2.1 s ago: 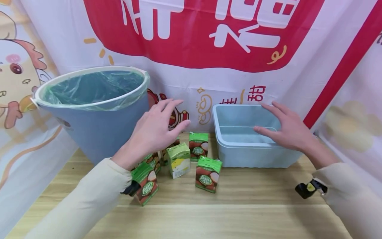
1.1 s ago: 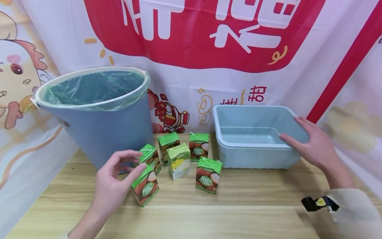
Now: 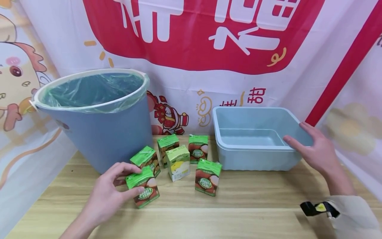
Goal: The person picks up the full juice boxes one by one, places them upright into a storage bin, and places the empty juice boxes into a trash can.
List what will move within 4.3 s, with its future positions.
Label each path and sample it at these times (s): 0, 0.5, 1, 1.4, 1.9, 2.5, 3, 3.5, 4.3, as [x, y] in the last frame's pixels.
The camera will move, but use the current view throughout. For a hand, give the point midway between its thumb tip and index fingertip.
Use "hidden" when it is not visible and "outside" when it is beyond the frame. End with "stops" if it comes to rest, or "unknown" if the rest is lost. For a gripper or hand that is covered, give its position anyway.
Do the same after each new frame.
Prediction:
green and brown juice box: [144, 187] [144, 187] [146, 184] [153, 170] [172, 143] [201, 120] [226, 111] [241, 116] [247, 127]
left hand: [142, 180] [142, 179] [142, 173] [149, 159] [167, 130] [197, 106] [222, 96] [239, 100] [244, 117]

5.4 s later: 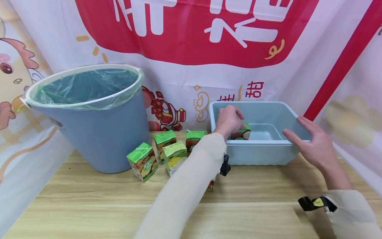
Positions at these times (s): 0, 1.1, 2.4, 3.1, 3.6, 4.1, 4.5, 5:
green and brown juice box: [212, 185] [212, 185] [204, 173] [205, 174] [206, 173] [211, 165] [224, 146] [239, 117]
left hand: [241, 123] [229, 113] [208, 157] [208, 164] [207, 164] [211, 153] [223, 131] [234, 98]

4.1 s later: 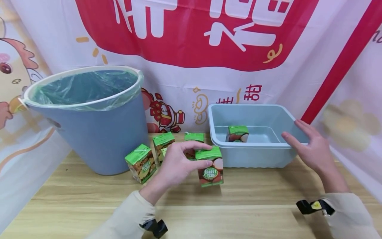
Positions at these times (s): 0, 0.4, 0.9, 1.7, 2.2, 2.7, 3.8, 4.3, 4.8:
green and brown juice box: [210, 167] [223, 148] [237, 119] [229, 105] [231, 114] [231, 119] [231, 125] [227, 127] [227, 127]
left hand: [209, 154] [221, 133] [233, 100] [225, 92] [228, 103] [229, 111] [226, 118] [228, 115] [230, 117]

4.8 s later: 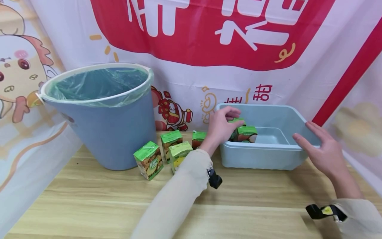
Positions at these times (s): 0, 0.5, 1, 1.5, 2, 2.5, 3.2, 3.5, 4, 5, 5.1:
yellow juice box: [180, 155] [180, 155] [180, 155] [180, 155] [183, 159] [184, 158] [185, 161] [187, 161] [193, 154] [227, 114] [232, 114]
left hand: [239, 117] [229, 125] [206, 131] [184, 143] [183, 147] [183, 152] [185, 156] [185, 156] [188, 148] [219, 104] [225, 103]

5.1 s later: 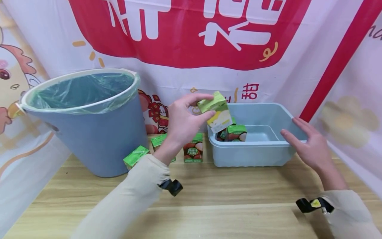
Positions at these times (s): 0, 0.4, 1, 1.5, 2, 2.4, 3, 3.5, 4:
yellow juice box: [216, 113] [233, 120] [240, 126] [240, 133] [240, 135] [241, 136] [235, 138] stops
left hand: [211, 104] [231, 111] [240, 117] [239, 129] [238, 134] [235, 133] [238, 126] [232, 126] [207, 119]

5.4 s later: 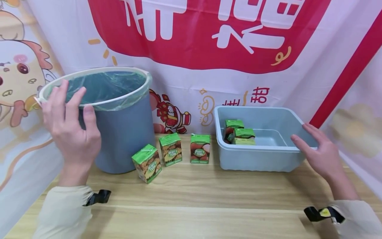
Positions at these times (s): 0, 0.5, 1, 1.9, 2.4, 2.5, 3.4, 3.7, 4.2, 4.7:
green and brown juice box: [200, 149] [200, 149] [200, 149] [200, 149] [200, 149] [200, 149] [193, 149] [191, 146] [188, 139] [187, 132]
right hand: [295, 130] [291, 122] [257, 119] [193, 121] [182, 126] [182, 129] [189, 139] [187, 138] [184, 132] [186, 123]

